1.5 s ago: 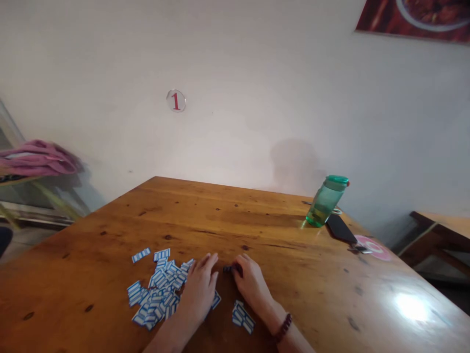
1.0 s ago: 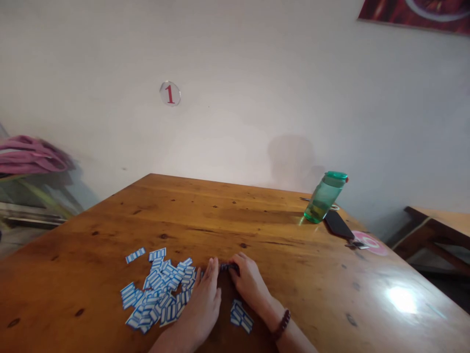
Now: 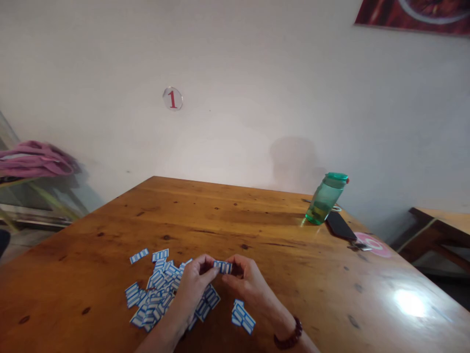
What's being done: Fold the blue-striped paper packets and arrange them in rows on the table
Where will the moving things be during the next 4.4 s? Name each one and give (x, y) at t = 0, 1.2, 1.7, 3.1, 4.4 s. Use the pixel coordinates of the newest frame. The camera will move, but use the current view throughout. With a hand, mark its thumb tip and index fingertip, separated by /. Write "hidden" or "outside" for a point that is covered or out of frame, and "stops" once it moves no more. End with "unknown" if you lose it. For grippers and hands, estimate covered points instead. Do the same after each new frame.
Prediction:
right hand: (224, 277)/(223, 275) (231, 259)/(228, 271) (233, 263)/(232, 266) (228, 264)/(227, 260) (229, 262)/(227, 265)

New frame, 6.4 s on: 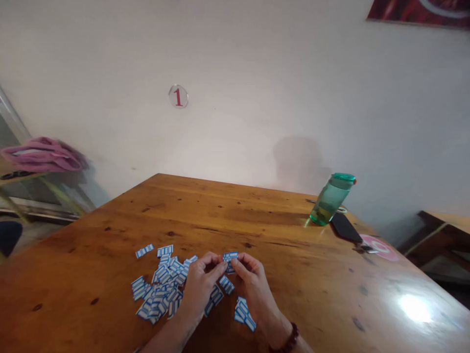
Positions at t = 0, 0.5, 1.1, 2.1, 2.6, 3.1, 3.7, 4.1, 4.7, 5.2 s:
stack of blue-striped paper packets: (230, 262) (230, 261) (228, 261) (230, 261) (238, 258) (241, 257) (234, 265) (235, 263) (232, 262) (232, 261)
blue-striped paper packet: (227, 284) (227, 284) (227, 284) (227, 284) (227, 284) (227, 286) (229, 264) (230, 262) hidden hidden
left hand: (228, 262)/(226, 269) (225, 260)/(223, 249) (227, 263)/(227, 269) (230, 263)/(229, 264) (225, 261)/(228, 256) (224, 282)/(225, 281) (231, 265)/(233, 268) (232, 267)/(234, 266) (232, 267)/(234, 268) (228, 262)/(230, 262)
right hand: (231, 259)/(228, 262) (234, 258)/(234, 261) (230, 260)/(230, 265) (232, 260)/(230, 264) (238, 255)/(238, 260) (240, 252)/(242, 258) (233, 261)/(235, 265) (237, 258)/(239, 263) (232, 263)/(234, 268) (233, 263)/(234, 268)

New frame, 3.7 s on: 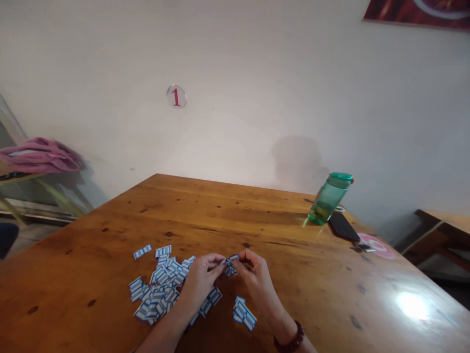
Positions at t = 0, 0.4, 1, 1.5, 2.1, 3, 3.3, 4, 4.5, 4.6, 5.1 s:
stack of blue-striped paper packets: (232, 265) (233, 263) (230, 262) (230, 261) (232, 266) (230, 266) (230, 266) (229, 263) (226, 274) stops
left hand: (229, 265)/(232, 268) (230, 266)/(232, 265) (231, 267)/(232, 268) (226, 262)/(228, 262) (217, 283)/(220, 257) (221, 294)/(225, 257) (222, 295)/(226, 259) (221, 257)/(224, 259) (225, 270)/(223, 271) stops
right hand: (231, 260)/(233, 265) (235, 258)/(237, 263) (230, 263)/(232, 268) (231, 263)/(233, 268) (239, 267)/(233, 269) (237, 267)/(233, 271) (237, 267)/(233, 270) (230, 267)/(233, 273) (227, 272)/(228, 279) (227, 267)/(229, 275) (228, 274)/(228, 274)

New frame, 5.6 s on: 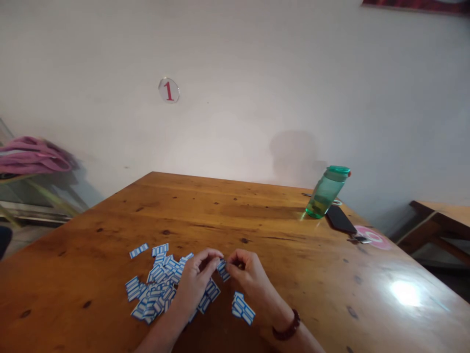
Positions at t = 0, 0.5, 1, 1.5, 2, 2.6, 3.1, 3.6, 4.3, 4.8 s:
stack of blue-striped paper packets: (222, 269) (223, 266) (247, 245) (245, 239) (244, 232) stops
left hand: (219, 261)/(223, 259) (223, 262)/(223, 265) (213, 252)/(213, 247) (204, 247)/(204, 242) (204, 248)/(205, 244) (205, 248)/(206, 245) (205, 248)/(206, 245) (200, 245)/(201, 242) (176, 239)/(177, 235) (178, 255)/(187, 248)
right hand: (227, 266)/(228, 271) (226, 262)/(229, 267) (250, 244)/(251, 249) unknown

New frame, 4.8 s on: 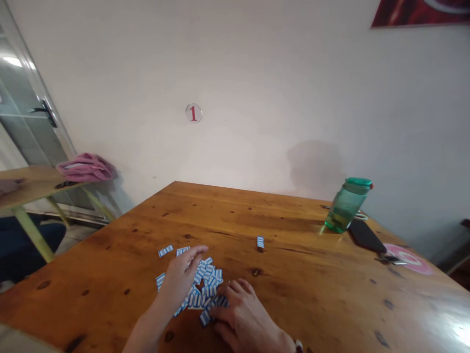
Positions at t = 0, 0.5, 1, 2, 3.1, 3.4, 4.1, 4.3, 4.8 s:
bunch of blue-striped paper packets: hidden hidden (188, 292) (213, 286) (218, 251) (217, 253) (219, 256) (221, 256) (224, 256)
blue-striped paper packet: hidden hidden hidden hidden hidden hidden (229, 284) (232, 274) (242, 265)
left hand: (201, 255)/(208, 250) (191, 297)/(197, 276) (192, 291)/(198, 281) (211, 289)/(220, 291) (222, 249)/(222, 247) (216, 249)/(217, 247) (216, 248)/(222, 249) (217, 247)/(224, 250) (227, 257)/(228, 251)
right hand: (215, 330)/(213, 324) (222, 319)/(223, 321) (231, 292)/(227, 296) (231, 289)/(226, 284) (240, 292)/(231, 288) (223, 314)/(219, 305) (232, 285)/(233, 296) (234, 275)/(241, 292) (242, 266)/(244, 278)

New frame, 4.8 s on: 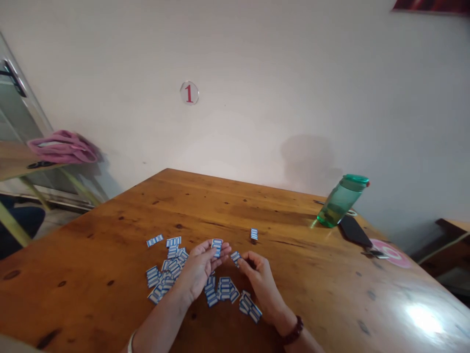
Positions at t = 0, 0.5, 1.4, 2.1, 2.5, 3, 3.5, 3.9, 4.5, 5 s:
bunch of blue-striped paper packets: (217, 248) (208, 244) (220, 250) (236, 261) (237, 262) (236, 264) (212, 240) (203, 235) (196, 231) (189, 228)
blue-striped paper packet: (235, 258) (227, 271) (232, 269) (238, 265) hidden hidden hidden hidden hidden hidden
left hand: (219, 249)/(221, 243) (209, 243)/(212, 239) (222, 250)/(222, 249) (240, 262)/(243, 262) (242, 263)/(244, 264) (243, 265)/(243, 264) (212, 243)/(211, 239) (202, 238)/(201, 235) (195, 237)/(193, 233) (188, 235)/(188, 227)
right hand: (236, 259)/(236, 270) (232, 275)/(226, 271) (234, 262)/(233, 269) (241, 258)/(243, 260) (239, 261)/(241, 261) (238, 261)/(240, 261) (230, 272)/(225, 272) (216, 288)/(207, 276) (215, 289)/(208, 278) (213, 266)/(210, 264)

